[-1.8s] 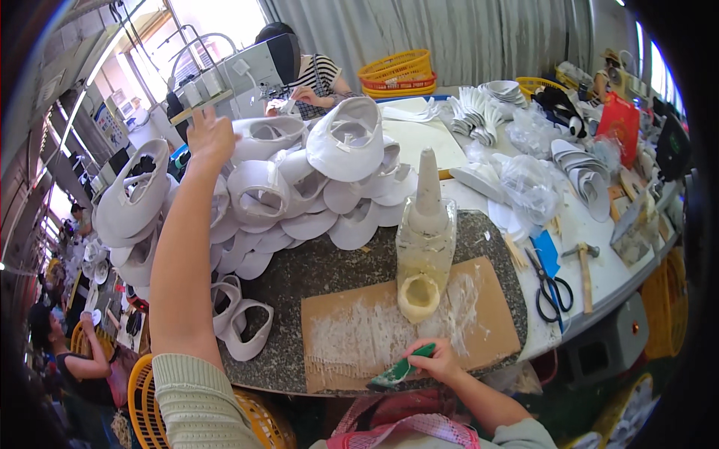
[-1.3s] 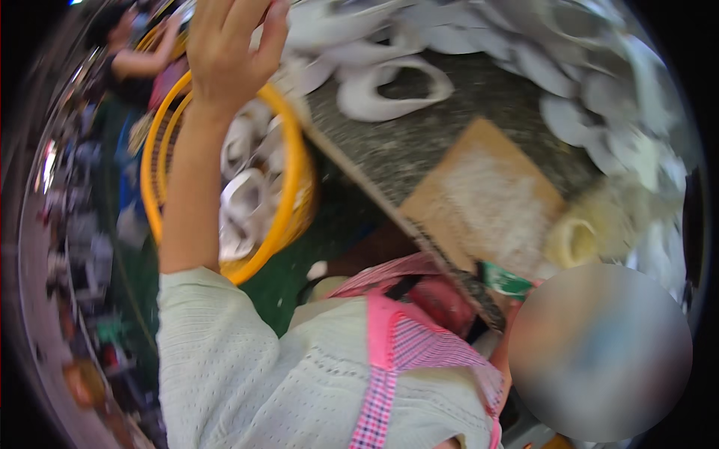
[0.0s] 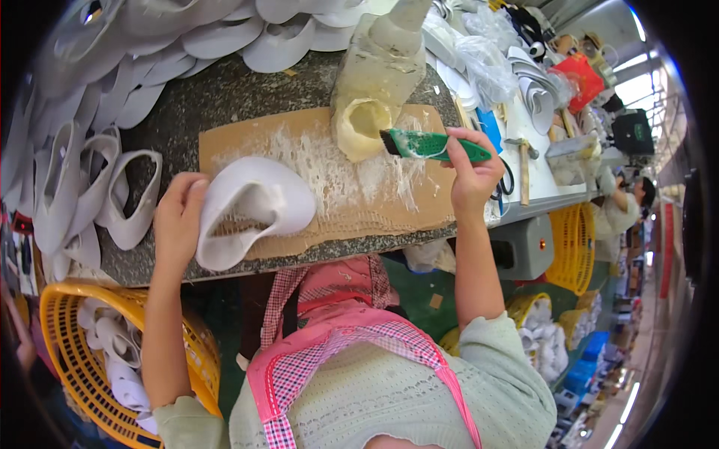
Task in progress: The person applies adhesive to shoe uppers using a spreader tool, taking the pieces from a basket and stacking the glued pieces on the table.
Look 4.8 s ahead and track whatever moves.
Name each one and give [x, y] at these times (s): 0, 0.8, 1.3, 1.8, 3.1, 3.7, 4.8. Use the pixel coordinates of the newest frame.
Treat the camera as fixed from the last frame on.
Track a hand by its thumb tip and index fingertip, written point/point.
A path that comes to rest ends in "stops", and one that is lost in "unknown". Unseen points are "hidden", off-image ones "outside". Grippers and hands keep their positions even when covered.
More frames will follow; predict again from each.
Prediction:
green glue brush: [433, 145] [382, 178] [298, 166] [411, 119] [402, 125] [375, 142] [332, 217]
white shoe upper: [254, 210] [260, 213] [264, 215] [192, 145] [253, 167] [279, 159] [285, 177]
left hand: [195, 185]/[198, 182] [255, 259]/[247, 252] [262, 263]/[264, 244] [208, 206]/[207, 190] [248, 135]/[244, 164] [236, 218]/[251, 195] [183, 158]/[280, 146]
right hand: [451, 140]/[453, 131] [399, 178]/[396, 166] [320, 175]/[311, 167] [430, 116]/[428, 106] [430, 118]/[429, 109] [394, 157]/[391, 146] [358, 210]/[356, 204]

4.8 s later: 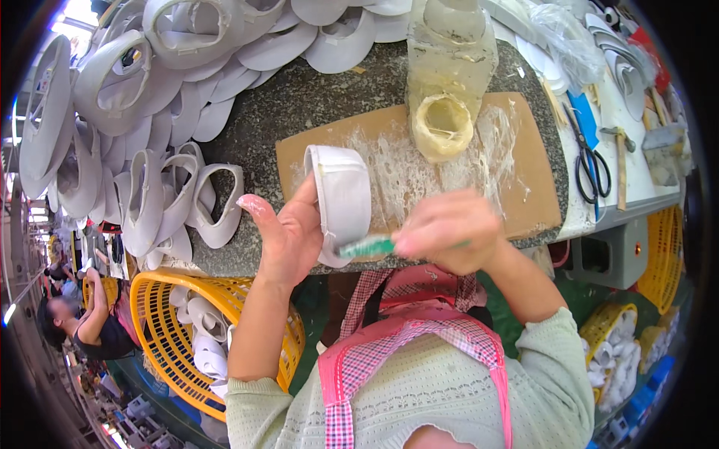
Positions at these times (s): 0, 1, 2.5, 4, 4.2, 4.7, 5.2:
green glue brush: [382, 246] [373, 263] [459, 132] [492, 168] [402, 165] [378, 160] [320, 178]
white shoe upper: [338, 202] [348, 210] [373, 208] [345, 178] [357, 174] [335, 188] [327, 203]
left hand: [227, 205]/[337, 164] [307, 262]/[292, 239] [340, 254]/[348, 223] [354, 265]/[354, 248] [360, 265]/[361, 248] [339, 262]/[339, 251] [322, 269]/[328, 253]
right hand: [412, 237]/[406, 233] [389, 271]/[386, 265] [487, 122]/[486, 113] [508, 150]/[504, 140] [417, 153]/[412, 146] [384, 151]/[382, 147] [348, 197]/[334, 193]

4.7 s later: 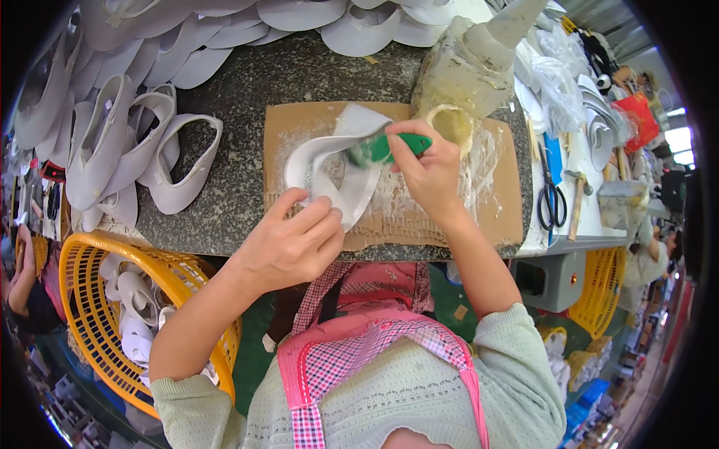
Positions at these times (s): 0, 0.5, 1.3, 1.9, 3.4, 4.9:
green glue brush: [384, 148] [321, 152] [322, 207] [409, 227] hidden [503, 155]
white shoe upper: [335, 166] [312, 181] [308, 186] [307, 177] hidden hidden
white shoe upper: hidden hidden hidden hidden [130, 353] [315, 165]
left hand: [325, 246]/[328, 233] [293, 253]/[305, 236] [294, 261]/[299, 246] [288, 241]/[296, 232] [147, 337]/[139, 332] [300, 223]/[295, 199]
right hand: [393, 141]/[391, 136] [345, 178]/[336, 171] [332, 216]/[323, 217] [422, 197]/[414, 188] [465, 180]/[456, 169] [517, 151]/[519, 142]

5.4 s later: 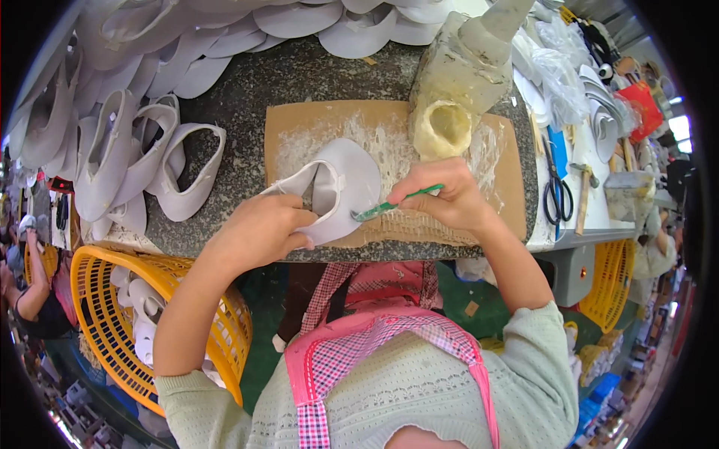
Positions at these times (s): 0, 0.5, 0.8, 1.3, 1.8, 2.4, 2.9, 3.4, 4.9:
green glue brush: [391, 204] [479, 143] [502, 147] [382, 244] [476, 172] [507, 167] [491, 169] [420, 128] outside
white shoe upper: [329, 193] [335, 194] [290, 183] [299, 173] [301, 169] [320, 156] stops
left hand: [305, 243]/[310, 224] [314, 237]/[313, 216] [297, 207]/[293, 181] [232, 188]/[309, 167] [275, 160]/[313, 155] [302, 157]/[297, 156] [266, 98]/[273, 79] [108, 100]/[85, 107] unknown
right hand: [403, 186]/[394, 179] [480, 157]/[481, 147] [534, 135]/[533, 128] [408, 223]/[401, 216] [484, 181]/[484, 173] [522, 162]/[522, 152] [516, 167]/[516, 158] [430, 82]/[406, 38] outside

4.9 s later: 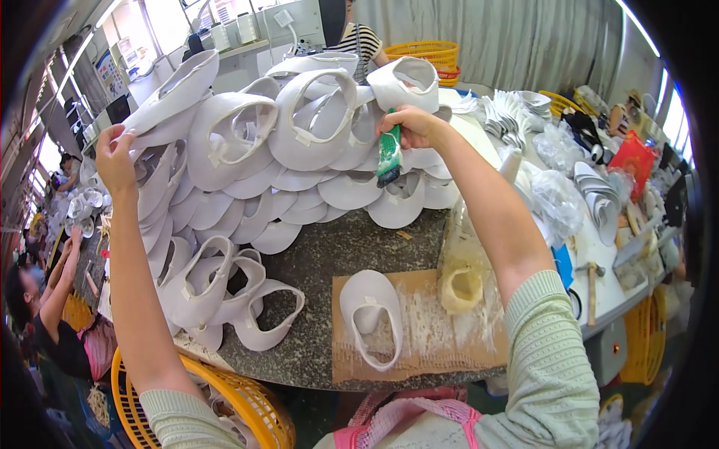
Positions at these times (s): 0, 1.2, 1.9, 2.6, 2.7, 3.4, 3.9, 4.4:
green glue brush: [389, 153] [456, 200] [440, 334] [429, 359] [444, 343] [416, 362] [399, 362] [501, 287]
white shoe upper: [372, 318] [372, 315] [383, 330] [387, 318] [390, 327] [385, 312] [378, 317] [344, 313]
white shoe upper: [171, 94] [162, 142] stops
left hand: [130, 132]/[126, 127] [368, 379]/[382, 351] [394, 339]/[398, 310] [358, 287]/[401, 288] [391, 291]/[402, 297] [351, 342]/[351, 332] [346, 350]/[340, 345] [331, 350]/[335, 340]
right hand: [384, 126]/[380, 131] [440, 172]/[435, 175] [468, 340]/[465, 333] [442, 359]/[441, 356] [450, 350]/[449, 345] [421, 367]/[423, 359] [426, 370]/[420, 369] [498, 291]/[498, 286]

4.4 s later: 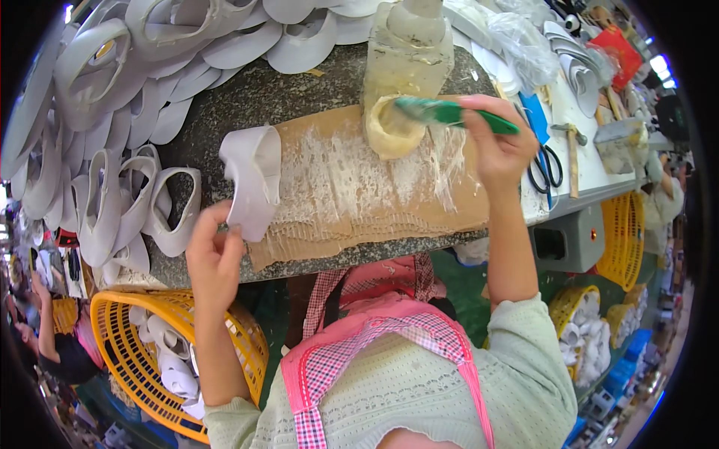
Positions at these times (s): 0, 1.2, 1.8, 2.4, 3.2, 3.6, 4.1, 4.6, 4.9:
green glue brush: [452, 114] [413, 133] [343, 155] [320, 182] [272, 223] [284, 212] [373, 234] [384, 221] [398, 224]
white shoe upper: [252, 180] [168, 162] [305, 167] [285, 196] [275, 201] [277, 195] [144, 157] [70, 232] [70, 259]
left hand: [232, 231]/[233, 216] [155, 211]/[129, 159] [311, 256]/[308, 242] [266, 259]/[267, 243] [263, 263]/[262, 249] [261, 257]/[260, 244] [109, 189]/[102, 174] [73, 266]/[72, 259] [68, 272]/[66, 280]
right hand: [448, 121]/[446, 112] [416, 137]/[410, 125] [352, 141]/[347, 134] [324, 177]/[316, 172] [281, 222]/[271, 219] [303, 213]/[292, 213] [383, 213]/[379, 209] [397, 202]/[390, 197] [417, 205]/[412, 198]

